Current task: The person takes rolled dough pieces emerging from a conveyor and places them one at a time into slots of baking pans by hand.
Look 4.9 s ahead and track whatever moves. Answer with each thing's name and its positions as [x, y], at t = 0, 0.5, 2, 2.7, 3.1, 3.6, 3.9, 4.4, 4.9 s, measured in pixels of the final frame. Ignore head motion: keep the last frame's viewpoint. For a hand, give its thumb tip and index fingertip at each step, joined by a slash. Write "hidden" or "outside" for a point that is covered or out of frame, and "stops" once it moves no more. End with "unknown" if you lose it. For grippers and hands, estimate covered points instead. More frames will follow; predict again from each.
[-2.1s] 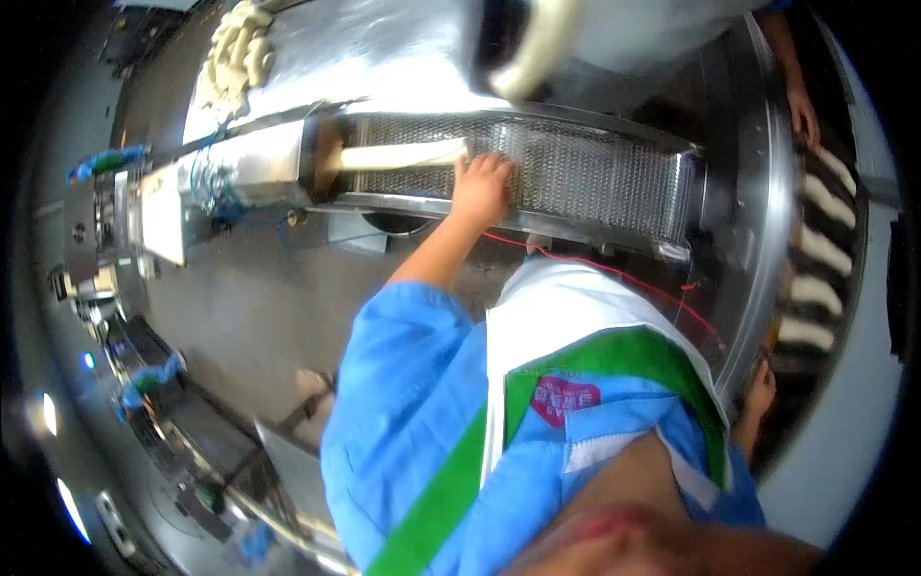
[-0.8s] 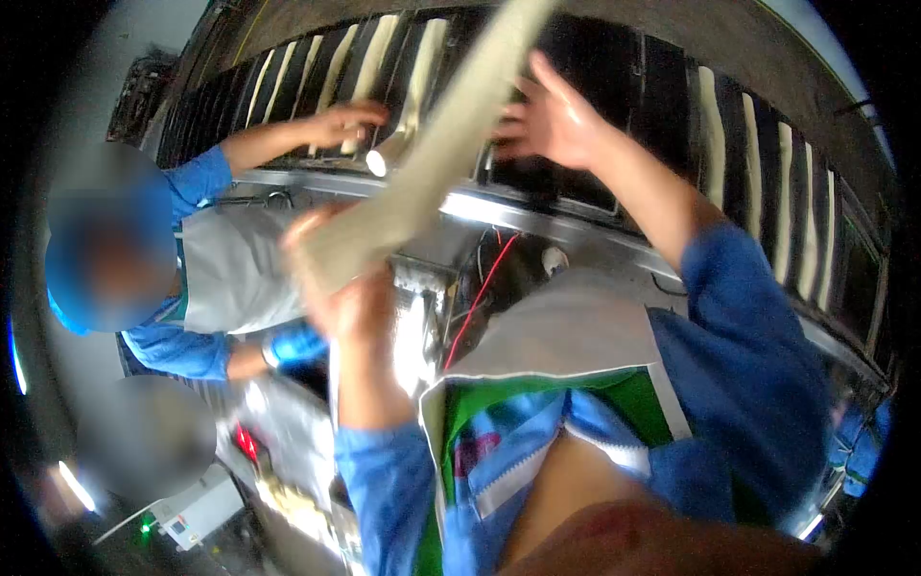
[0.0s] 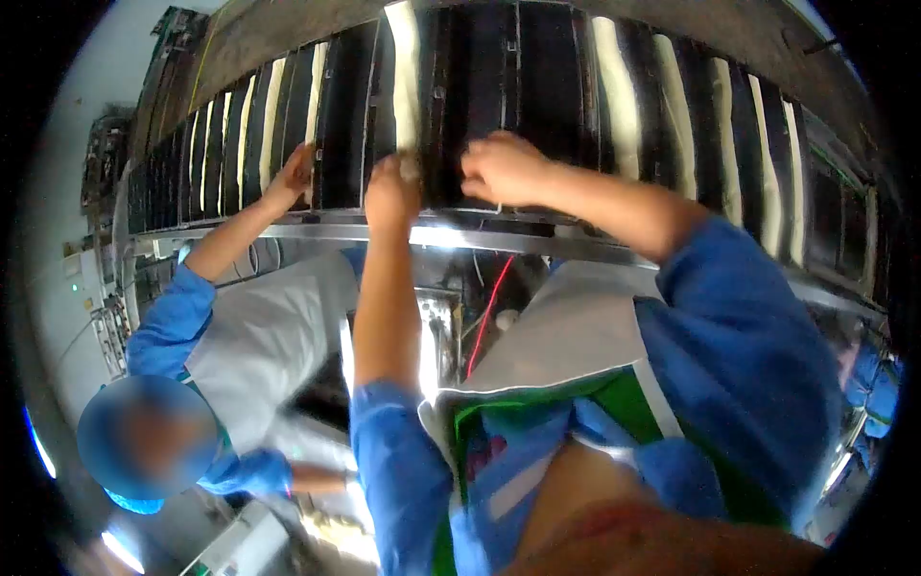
rolled dough log: [404, 84] [392, 96] [349, 133] stops
rolled dough log: hidden hidden [403, 524] [393, 545] [357, 310] [429, 95] [407, 125] [395, 129] [376, 137]
black slotted baking pan: [453, 101] [418, 128] [434, 227] [422, 257] [454, 153] [402, 119] [345, 203] [277, 294] [277, 294]
left hand: [410, 168]/[400, 154] [402, 187]/[392, 169] [410, 501]/[401, 500] [371, 555]/[366, 559] [335, 413]/[287, 407] [423, 204]/[423, 201] [400, 331]/[395, 322] [452, 449]/[439, 445] [461, 444]/[445, 444]
right hand: [471, 189]/[476, 175] [479, 247]/[484, 219] [507, 237]/[516, 198] [491, 272]/[487, 224] [492, 253]/[478, 212] [478, 251]/[456, 207] [450, 258]/[433, 219] [399, 180]/[397, 172] [393, 173]/[371, 172]

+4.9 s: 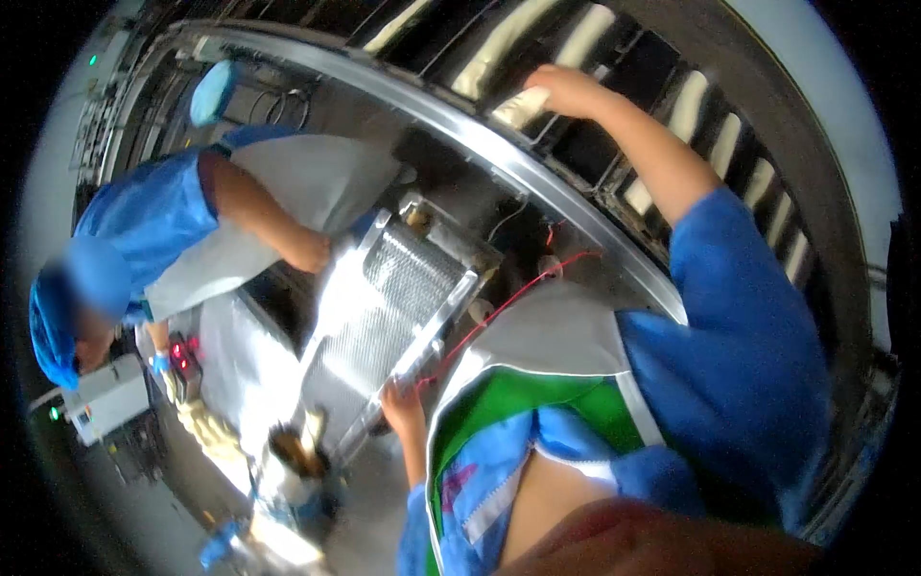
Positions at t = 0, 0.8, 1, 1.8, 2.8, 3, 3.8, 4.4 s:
rolled dough log: [558, 65] [588, 82] stops
rolled dough log: [312, 429] [312, 429] [316, 421] [333, 381] [658, 108] [649, 106] [411, 29] [411, 29]
black slotted baking pan: [532, 60] [385, 151] [415, 152] [484, 196] [650, 59] [649, 69] [349, 235] [349, 235]
left hand: [414, 387]/[396, 379] [352, 428]/[334, 427] [334, 425]/[315, 420] [328, 412]/[311, 400] [608, 178]/[616, 166] [600, 155]/[605, 151] [402, 399]/[397, 395] [363, 432]/[358, 433]
right hand: [547, 100]/[530, 85] [517, 170]/[541, 138] [544, 180]/[569, 150] [596, 231]/[626, 218] [597, 224]/[603, 188] [600, 220]/[608, 192] [544, 179]/[543, 143] [582, 204]/[593, 168]

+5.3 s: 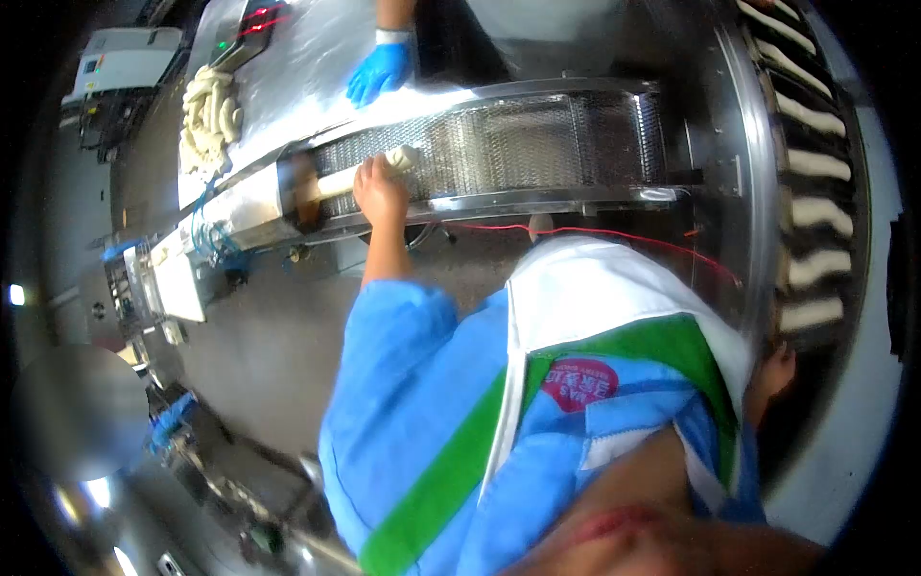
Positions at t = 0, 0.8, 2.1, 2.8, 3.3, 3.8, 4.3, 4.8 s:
rolled dough log: [360, 173] [442, 176] [809, 332] [789, 349] [762, 351] stops
black slotted baking pan: [799, 389] [778, 366] [791, 307] [791, 307] [772, 339] [765, 331] [763, 327] [764, 322]
left hand: [390, 177]/[383, 156] [478, 165]/[460, 143] [815, 369]/[838, 347] [746, 366]/[749, 364] [582, 314]/[588, 305] [442, 297]/[434, 288] [373, 280]/[354, 270] [390, 256]/[387, 249]
right hand: [785, 341]/[792, 347] [761, 411]/[765, 422] [819, 365]/[830, 359] [775, 348]/[775, 337] [698, 395]/[712, 395] [690, 399]/[710, 405] [694, 395]/[710, 406] [692, 389]/[706, 401]

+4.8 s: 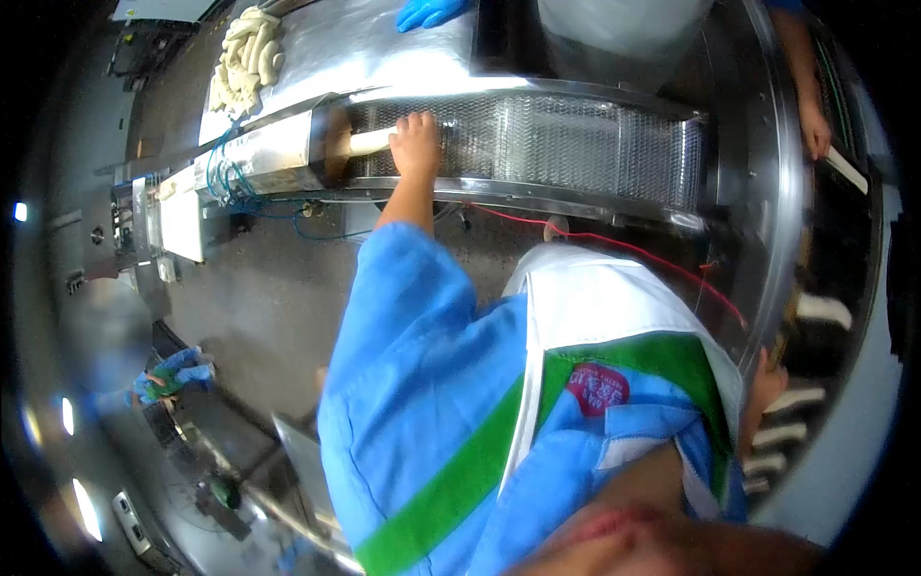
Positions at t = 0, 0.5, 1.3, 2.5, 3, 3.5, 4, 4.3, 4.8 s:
rolled dough log: [381, 140] [423, 220] [852, 290] [836, 225] stops
rolled dough log: hidden hidden hidden hidden hidden hidden [335, 165] [351, 163] [368, 162]
black slotted baking pan: [830, 271] [826, 287] [844, 288] [847, 261] [832, 212] [831, 209] [830, 236] [830, 247] [831, 220]
left hand: [426, 132]/[424, 124] [408, 198]/[357, 166] [824, 273]/[834, 262] [601, 207]/[600, 190] [439, 234]/[426, 225] [401, 230]/[385, 221] [380, 192]/[359, 182] [367, 183]/[342, 165] [401, 165]/[394, 144]
right hand: [762, 349]/[770, 369] [759, 360]/[773, 371] [757, 371]/[769, 371] [767, 351]/[782, 351] [776, 296]/[789, 303] [776, 293]/[789, 311] [767, 326]/[779, 347] [760, 343]/[775, 360] [769, 308]/[787, 326]

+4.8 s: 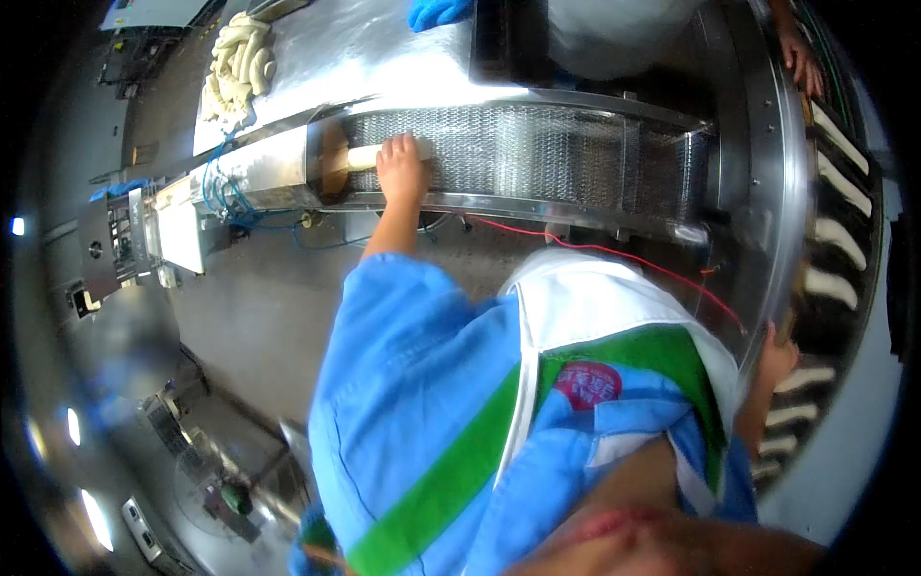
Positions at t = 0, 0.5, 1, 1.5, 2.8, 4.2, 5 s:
rolled dough log: [381, 154] [353, 184] hidden [867, 303] [876, 288] hidden hidden
black slotted baking pan: [838, 245] [845, 210] [877, 247] hidden hidden hidden hidden
black slotted baking pan: hidden hidden hidden hidden [739, 525] [783, 464] [797, 442]
left hand: [415, 158]/[409, 136] [346, 170]/[301, 142] unknown
right hand: [770, 324]/[785, 342] [784, 286]/[798, 294] [796, 291]/[813, 291] [815, 371]/[826, 358] [741, 492]/[743, 503] [752, 471]/[759, 473] [741, 489]/[750, 491]

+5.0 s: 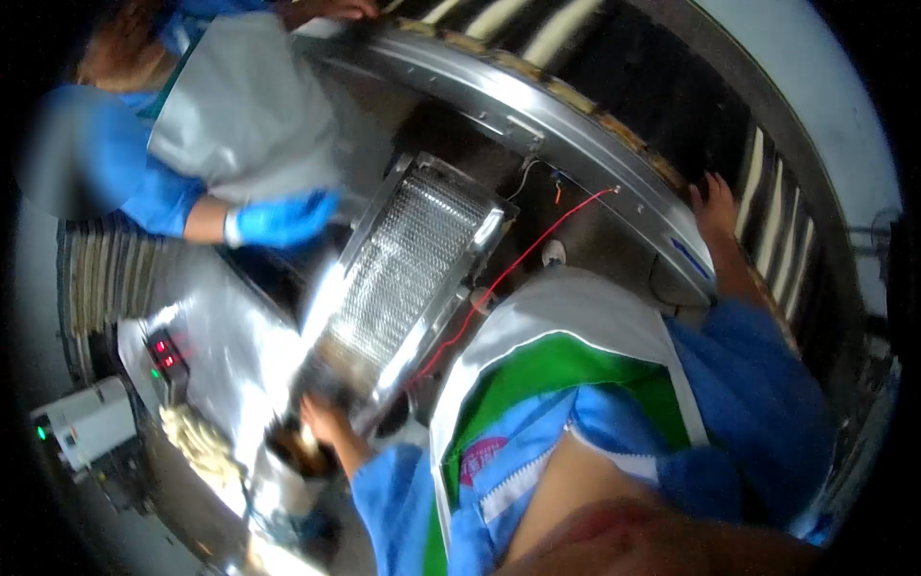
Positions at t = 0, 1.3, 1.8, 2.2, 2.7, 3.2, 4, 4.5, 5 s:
rolled dough log: [307, 432] [648, 20] [631, 17] [608, 30] stops
black slotted baking pan: [655, 94] [620, 10] [604, 11] [580, 10] [561, 9] [547, 5] [574, 12] stops
left hand: [325, 396]/[305, 393] [612, 48]/[604, 33] [605, 60]/[601, 56] [401, 233]/[389, 226] [340, 416]/[326, 424] [312, 426]/[298, 436] [310, 423]/[294, 431] [314, 427]/[295, 436] [310, 400]/[293, 389]
right hand: [693, 186]/[709, 173] [648, 134]/[656, 124] [650, 128]/[657, 119] [639, 123]/[652, 109] [629, 118]/[648, 105] [618, 115]/[642, 94] [637, 129]/[661, 111] [639, 129]/[665, 114] [636, 129]/[657, 112]

